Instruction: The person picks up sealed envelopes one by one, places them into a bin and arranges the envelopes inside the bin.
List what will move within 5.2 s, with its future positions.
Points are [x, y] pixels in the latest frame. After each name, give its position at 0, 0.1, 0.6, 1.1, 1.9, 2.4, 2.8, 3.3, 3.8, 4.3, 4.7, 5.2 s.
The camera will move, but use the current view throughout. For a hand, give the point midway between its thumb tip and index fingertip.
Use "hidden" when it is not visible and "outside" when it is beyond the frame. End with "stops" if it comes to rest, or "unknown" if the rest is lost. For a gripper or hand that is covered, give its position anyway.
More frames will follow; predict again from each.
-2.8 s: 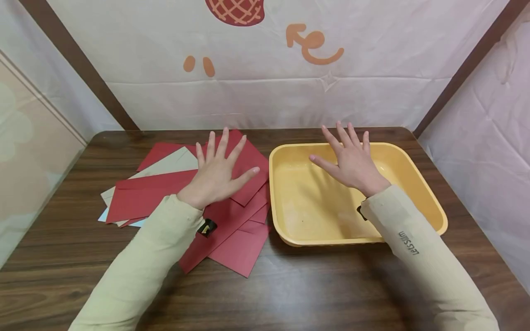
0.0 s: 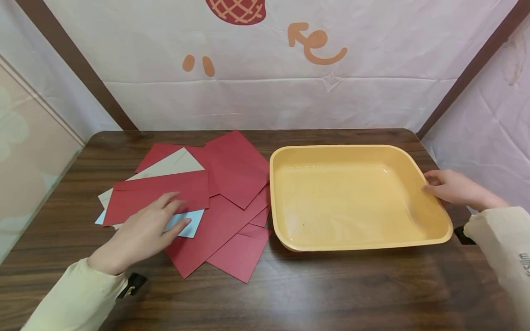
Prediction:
red envelope: [157, 194] [157, 194] [157, 194] [157, 194] [160, 195] [161, 196] [160, 196] [162, 196] [164, 197] [169, 193] [175, 188] [189, 177]
left hand: [178, 214] [175, 214] [161, 215] [135, 202] [119, 196] [117, 199] [111, 198] [117, 197] [114, 191] [119, 185] [124, 180] [136, 169]

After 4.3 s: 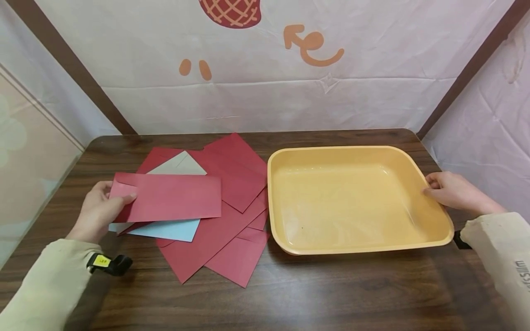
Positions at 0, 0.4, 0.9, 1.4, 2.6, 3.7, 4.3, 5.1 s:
red envelope: [166, 197] [172, 192] [185, 181] [207, 173] [285, 176] [323, 192] [330, 196] [340, 195]
left hand: [117, 190] [122, 184] [133, 173] [157, 161] [228, 167] [278, 175] [281, 183] [292, 193]

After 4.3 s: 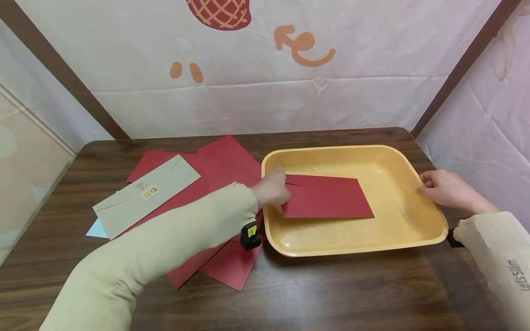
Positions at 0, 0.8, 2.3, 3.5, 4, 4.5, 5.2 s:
red envelope: [325, 197] [335, 196] stops
left hand: [275, 185] [286, 194] [256, 180] [168, 183] [138, 192] [112, 198] [96, 209]

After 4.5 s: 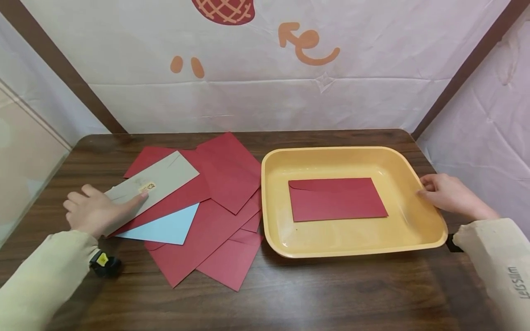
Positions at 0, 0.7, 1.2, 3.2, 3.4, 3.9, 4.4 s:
grey envelope with gold seal: [145, 190] [141, 195] [140, 197] hidden [168, 177] [194, 174] [216, 172]
left hand: [108, 194] [92, 205] [90, 208] unknown

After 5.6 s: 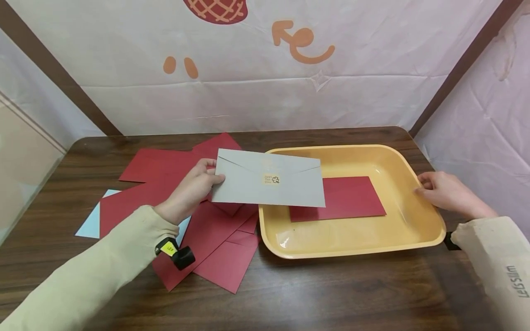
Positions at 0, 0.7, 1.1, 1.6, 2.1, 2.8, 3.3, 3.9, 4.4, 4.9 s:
grey envelope with gold seal: [269, 178] [299, 181] [320, 184] [334, 186] [336, 193] [333, 196] stops
left hand: [212, 170] [245, 166] [267, 168] [288, 171] [284, 179] [282, 180] [286, 182] [242, 188] [202, 191] [143, 193]

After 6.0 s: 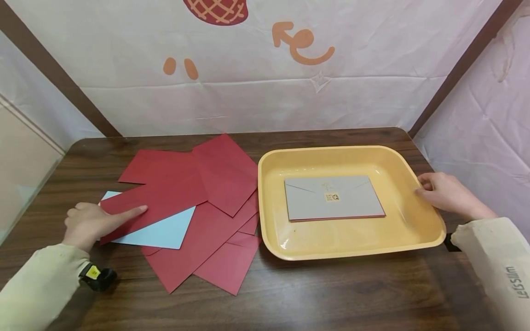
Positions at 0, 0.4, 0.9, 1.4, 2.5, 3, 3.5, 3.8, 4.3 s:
red envelope: [152, 203] [155, 204] [160, 204] [161, 204] [163, 202] [166, 198] [174, 189] [180, 183] [213, 180]
left hand: [104, 212] [108, 213] [116, 207] [114, 208] [110, 203] [99, 189] unknown

